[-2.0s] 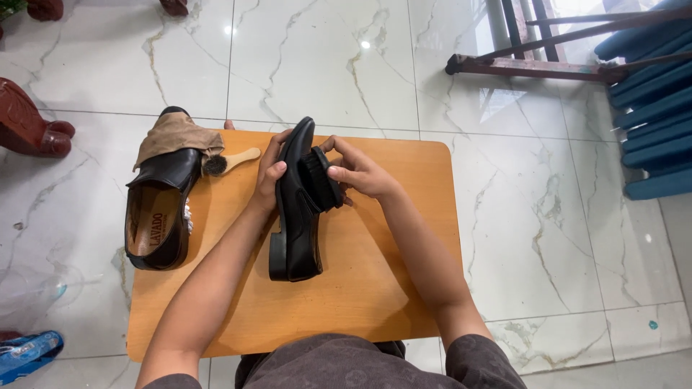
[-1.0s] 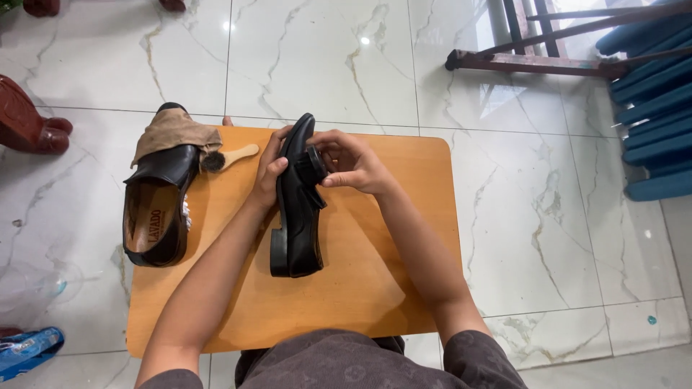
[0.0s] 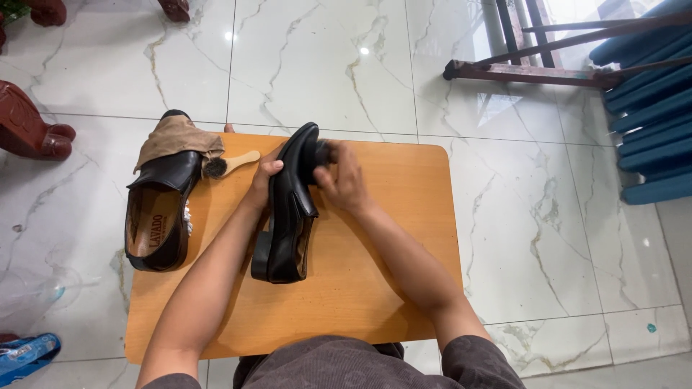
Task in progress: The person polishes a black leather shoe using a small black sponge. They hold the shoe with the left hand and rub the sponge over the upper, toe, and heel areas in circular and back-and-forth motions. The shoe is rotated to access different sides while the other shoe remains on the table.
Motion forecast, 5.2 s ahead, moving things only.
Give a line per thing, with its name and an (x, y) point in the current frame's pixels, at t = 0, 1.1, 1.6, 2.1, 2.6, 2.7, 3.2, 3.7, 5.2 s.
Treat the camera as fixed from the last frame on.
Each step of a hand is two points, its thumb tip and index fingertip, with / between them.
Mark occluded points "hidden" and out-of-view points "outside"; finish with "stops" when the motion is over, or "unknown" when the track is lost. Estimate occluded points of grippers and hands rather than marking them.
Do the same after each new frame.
black leather shoe: (288, 209) (285, 205) (284, 208) (291, 211) (304, 212) stops
small black polishing sponge: (319, 160) (315, 167) (325, 151) (334, 142) (322, 161) (325, 158) (331, 159) (336, 175) (334, 173)
left hand: (280, 161)/(302, 142) (277, 159)/(298, 144) (282, 161)/(303, 144) (290, 166)/(308, 142) (300, 161)/(305, 134) (301, 158)/(305, 134) (302, 158)/(300, 133) (308, 157)/(300, 135) (313, 160)/(300, 139)
right hand: (313, 168)/(324, 146) (309, 177)/(320, 149) (318, 164)/(325, 133) (336, 160)/(338, 126) (337, 159)/(318, 137) (337, 150)/(320, 134) (332, 155)/(326, 148) (328, 163)/(332, 155) (333, 163)/(337, 161)

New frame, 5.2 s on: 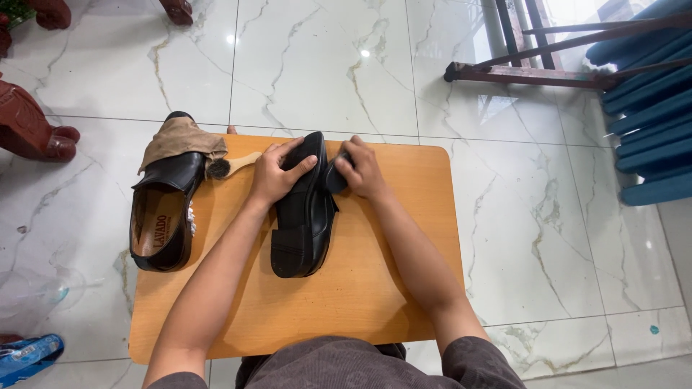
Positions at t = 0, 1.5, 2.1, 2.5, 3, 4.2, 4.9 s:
black leather shoe: (304, 209) (297, 217) (294, 219) (293, 218) (287, 218) (297, 219) (295, 218)
small black polishing sponge: (337, 174) (334, 163) (335, 161) (339, 153) (330, 177) (338, 163) (336, 163)
left hand: (317, 161)/(304, 140) (310, 168)/(316, 146) (303, 171)/(315, 145) (306, 176)/(316, 146) (297, 174)/(318, 144) (306, 185)/(324, 154) (306, 179)/(323, 154)
right hand: (337, 165)/(340, 163) (341, 155)/(342, 158) (341, 149)/(341, 158) (349, 140)/(350, 151) (339, 160)/(337, 160) (354, 147)/(349, 148) (352, 147)/(347, 149)

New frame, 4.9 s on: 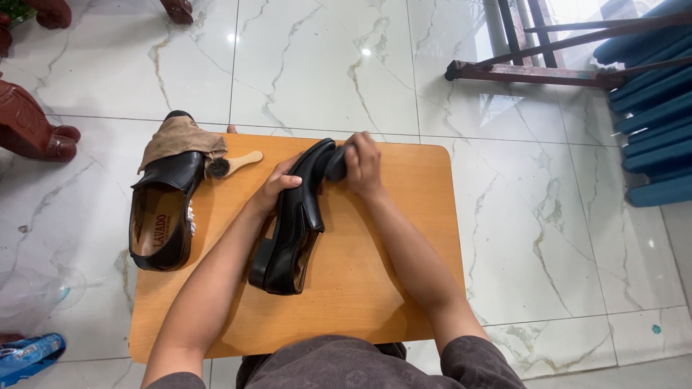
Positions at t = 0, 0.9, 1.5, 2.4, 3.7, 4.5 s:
black leather shoe: (294, 218) (288, 217) (282, 202) (283, 208) (287, 216) (295, 219)
small black polishing sponge: (335, 163) (329, 176) (315, 170) (320, 170) (316, 181) (322, 179)
left hand: (305, 180)/(322, 154) (299, 176)/(319, 150) (267, 156)/(285, 147) (268, 159)/(293, 143) (297, 171)/(312, 145) (298, 172)/(318, 144)
right hand: (351, 147)/(346, 149) (342, 160)/(340, 158) (325, 156)/(329, 161) (327, 153)/(329, 159) (333, 163)/(329, 155) (342, 158)/(331, 157)

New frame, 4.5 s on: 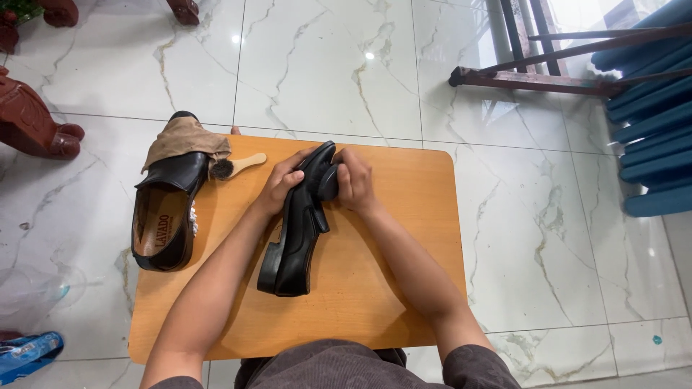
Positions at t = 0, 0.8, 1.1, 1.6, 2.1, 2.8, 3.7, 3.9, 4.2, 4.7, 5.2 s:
small black polishing sponge: (327, 182) (333, 172) (327, 184) (344, 153) (335, 166) (338, 167) (341, 162) (339, 165) (329, 188) (332, 175) (328, 181)
left hand: (303, 174)/(324, 147) (305, 174)/(320, 145) (305, 175)/(321, 146) (308, 177)/(323, 149) (307, 176)/(322, 148) (310, 178)/(323, 150) (320, 180)/(326, 152) (325, 181)/(323, 152) (321, 175)/(316, 146) (312, 172)/(313, 147) (314, 169)/(311, 145)
right hand: (346, 161)/(336, 159) (346, 153)/(340, 160) (342, 161)/(336, 166) (356, 144)/(353, 152) (351, 152)/(338, 147) (348, 152)/(352, 158) (353, 151)/(356, 158) (352, 149)/(355, 157) (336, 170)/(344, 174) (340, 160)/(345, 166) (333, 168)/(342, 172)

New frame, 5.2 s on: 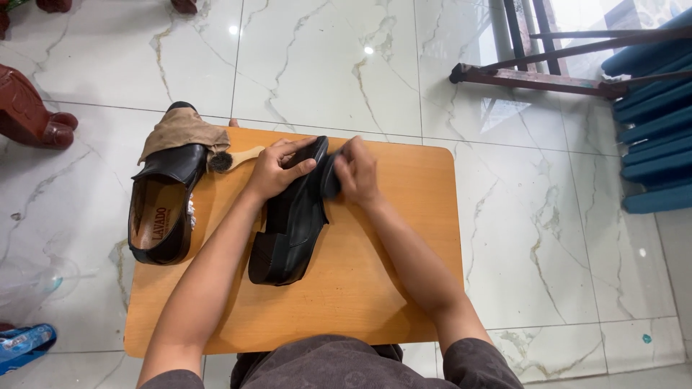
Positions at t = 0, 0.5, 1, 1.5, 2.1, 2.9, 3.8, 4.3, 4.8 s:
small black polishing sponge: (330, 175) (328, 193) (335, 179) (329, 192) (341, 160) (332, 177) (330, 167) (331, 172) (325, 180)
left hand: (315, 163)/(313, 138) (320, 160)/(312, 137) (324, 159)/(311, 137) (319, 157)/(314, 136) (313, 177)/(326, 146) (306, 170)/(319, 137) (292, 164)/(310, 140) (296, 168)/(317, 151) (300, 173)/(322, 149)
right hand: (335, 162)/(343, 166) (324, 176)/(344, 177) (334, 171)/(349, 172) (329, 177)/(343, 175) (357, 148)/(353, 155) (342, 158)/(344, 164) (340, 151)/(344, 159) (342, 152)/(348, 160) (340, 157)/(344, 164)

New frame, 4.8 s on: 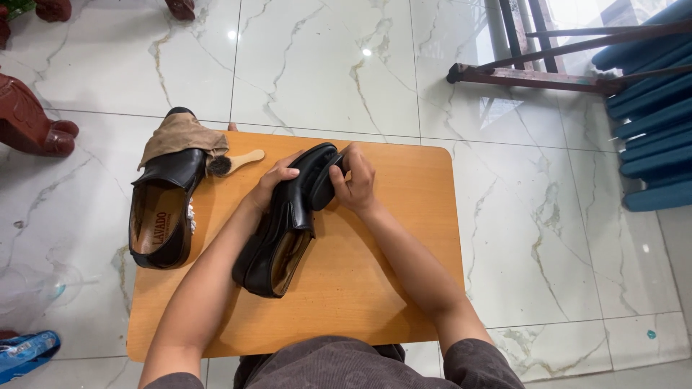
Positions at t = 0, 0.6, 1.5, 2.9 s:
black leather shoe: (282, 220) (291, 222) (294, 220) (280, 193)
small black polishing sponge: (322, 183) (338, 162) (324, 182) (314, 191)
left hand: (298, 176)/(320, 152) (301, 173)/(321, 156) (299, 170)/(316, 153) (276, 164)/(285, 126)
right hand: (336, 160)/(341, 166) (352, 146)/(351, 155) (335, 156)/(339, 168) (326, 171)/(329, 175)

